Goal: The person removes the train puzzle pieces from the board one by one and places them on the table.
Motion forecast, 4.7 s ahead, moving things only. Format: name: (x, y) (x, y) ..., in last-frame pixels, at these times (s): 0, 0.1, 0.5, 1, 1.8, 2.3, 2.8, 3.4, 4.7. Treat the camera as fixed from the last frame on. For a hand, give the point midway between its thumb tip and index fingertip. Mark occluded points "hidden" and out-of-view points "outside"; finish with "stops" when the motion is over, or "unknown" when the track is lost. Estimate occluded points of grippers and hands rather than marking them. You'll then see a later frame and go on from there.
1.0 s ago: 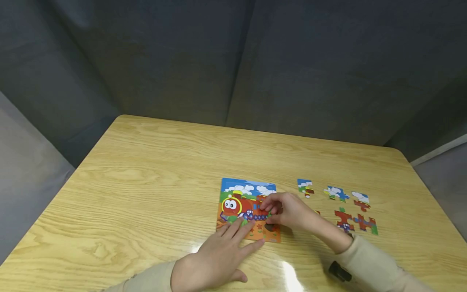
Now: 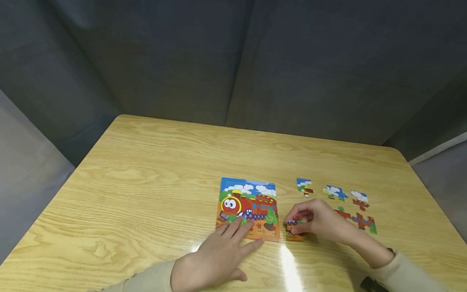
corner puzzle piece with wheels, tree and rock: (295, 229) (304, 231) (331, 240) (364, 250) (377, 258) stops
right hand: (293, 225) (301, 227) (328, 236) (362, 243) (366, 240) (302, 220) (266, 216) (256, 215) (256, 224)

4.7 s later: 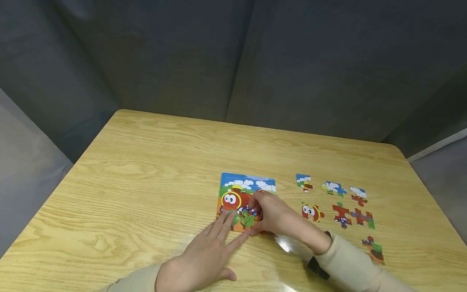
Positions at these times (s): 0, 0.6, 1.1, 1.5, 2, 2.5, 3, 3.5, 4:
edge puzzle piece with small tree and wheels: (249, 219) (267, 215) (309, 231) (339, 241) (347, 244) stops
right hand: (256, 219) (269, 212) (310, 226) (341, 237) (348, 240) (342, 235) (292, 218) (251, 205) (246, 202)

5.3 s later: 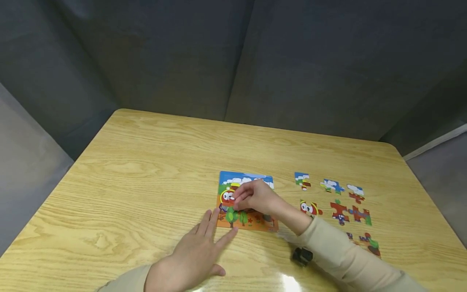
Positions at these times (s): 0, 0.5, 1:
corner puzzle piece with round tree and train bumper: (228, 215) (279, 221) (311, 234)
right hand: (240, 202) (288, 209) (317, 223)

